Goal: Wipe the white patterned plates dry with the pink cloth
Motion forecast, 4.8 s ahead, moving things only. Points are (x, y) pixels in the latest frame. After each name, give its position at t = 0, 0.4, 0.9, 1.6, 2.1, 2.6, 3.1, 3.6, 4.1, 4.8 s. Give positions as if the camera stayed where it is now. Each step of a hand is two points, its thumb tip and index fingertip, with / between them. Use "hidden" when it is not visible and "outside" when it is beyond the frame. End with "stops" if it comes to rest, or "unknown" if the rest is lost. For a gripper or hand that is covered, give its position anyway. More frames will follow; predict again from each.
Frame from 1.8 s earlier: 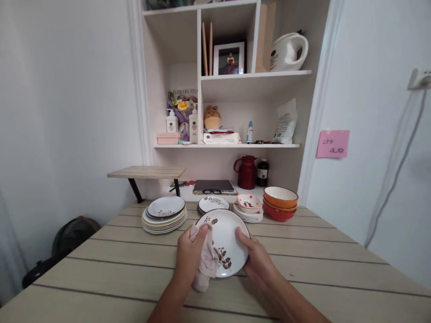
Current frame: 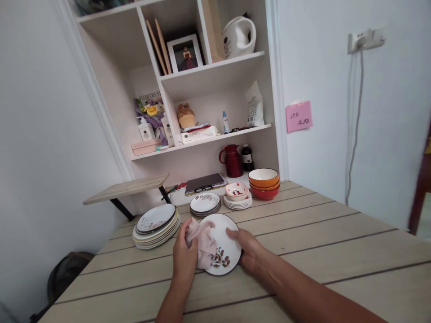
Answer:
white patterned plate with dark rim: (218, 244) (217, 246) (219, 239) (220, 239) (220, 251) (219, 243) (222, 246) (221, 253) (221, 245) (221, 243)
pink cloth: (203, 242) (217, 252) (222, 244) (215, 235) (218, 232) (222, 235) (213, 231) (216, 231) stops
left hand: (197, 235)/(191, 220) (208, 235)/(192, 215) (215, 249)/(217, 231) (215, 243)/(216, 234) (217, 239)/(219, 228) (220, 244)/(223, 235) (213, 241)/(215, 232) (216, 241)/(220, 231) (216, 246)/(221, 236) (215, 246)/(220, 236)

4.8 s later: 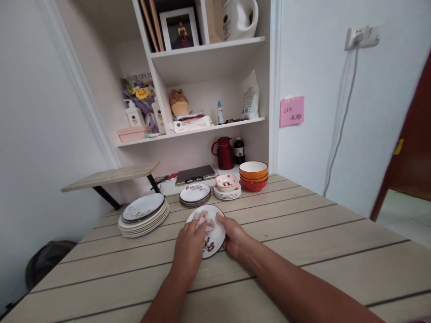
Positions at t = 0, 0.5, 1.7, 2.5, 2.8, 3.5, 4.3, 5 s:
pink cloth: (204, 223) (196, 219) (207, 234) (209, 232) (209, 232) (201, 223) stops
left hand: (201, 234)/(207, 225) (194, 228)/(199, 219) (202, 250)/(209, 225) (202, 244)/(210, 226) (200, 243)/(212, 230) (200, 233)/(204, 226) (200, 235)/(203, 228) (201, 234)/(200, 225)
right hand: (215, 215)/(209, 219) (214, 215)/(209, 219) (219, 213)/(210, 214) (221, 210)/(216, 212) (221, 209)/(216, 213) (218, 211)/(215, 215) (217, 212)/(212, 216) (216, 212)/(211, 216)

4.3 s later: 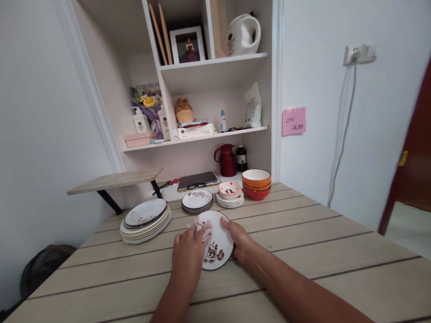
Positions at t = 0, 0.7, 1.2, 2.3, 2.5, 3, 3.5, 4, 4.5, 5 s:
pink cloth: (204, 233) (202, 233) (213, 234) (206, 232) (207, 238) (215, 236) (219, 249) (209, 237) (224, 245) (205, 239)
left hand: (203, 243)/(206, 236) (204, 242)/(203, 233) (213, 247)/(218, 229) (205, 240)/(207, 227) (206, 244)/(206, 233) (213, 250)/(215, 229) (217, 254)/(218, 242) (210, 248)/(212, 233) (221, 263)/(231, 244) (208, 246)/(206, 237)

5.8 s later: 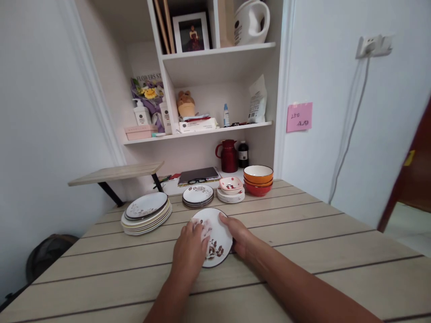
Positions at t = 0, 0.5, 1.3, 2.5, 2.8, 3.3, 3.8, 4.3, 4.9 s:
pink cloth: (203, 230) (219, 233) (214, 232) (215, 237) (207, 230) (215, 242) (207, 232) (223, 247) (203, 232)
left hand: (206, 237)/(204, 226) (219, 250)/(225, 228) (210, 245)/(209, 215) (211, 246)/(218, 236) (205, 237)/(211, 224) (215, 245)/(215, 237) (206, 235)/(206, 220) (222, 250)/(222, 243) (202, 234)/(200, 227)

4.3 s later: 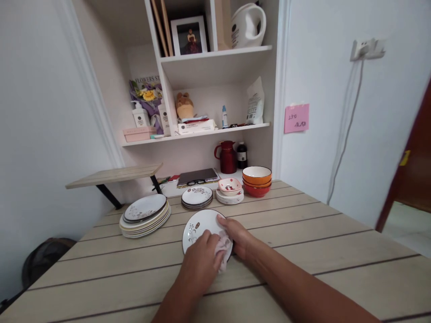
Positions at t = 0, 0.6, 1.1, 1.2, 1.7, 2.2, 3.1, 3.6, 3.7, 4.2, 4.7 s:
pink cloth: (222, 249) (202, 234) (217, 245) (208, 234) (207, 246) (209, 238) (223, 261) (211, 251) (212, 251) (215, 258) (204, 244)
left hand: (221, 252)/(221, 245) (200, 236)/(199, 229) (214, 247)/(220, 231) (206, 239)/(208, 225) (206, 242)/(205, 232) (207, 239)/(210, 227) (225, 256)/(221, 256) (214, 243)/(208, 245) (213, 244)/(207, 246) (216, 249)/(212, 250) (204, 237)/(199, 235)

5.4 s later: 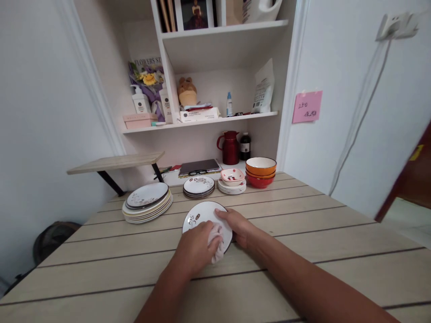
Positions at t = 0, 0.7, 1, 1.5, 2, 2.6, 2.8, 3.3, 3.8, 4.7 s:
pink cloth: (216, 243) (217, 245) (221, 235) (196, 225) (222, 239) (198, 227) (204, 241) (218, 252) (215, 247) (218, 253)
left hand: (220, 238)/(216, 237) (220, 239)/(214, 240) (220, 236)/(219, 230) (193, 228)/(194, 221) (218, 240)/(225, 232) (198, 228)/(198, 221) (203, 231)/(200, 227) (224, 243)/(220, 247) (218, 230)/(211, 237) (223, 242)/(215, 247)

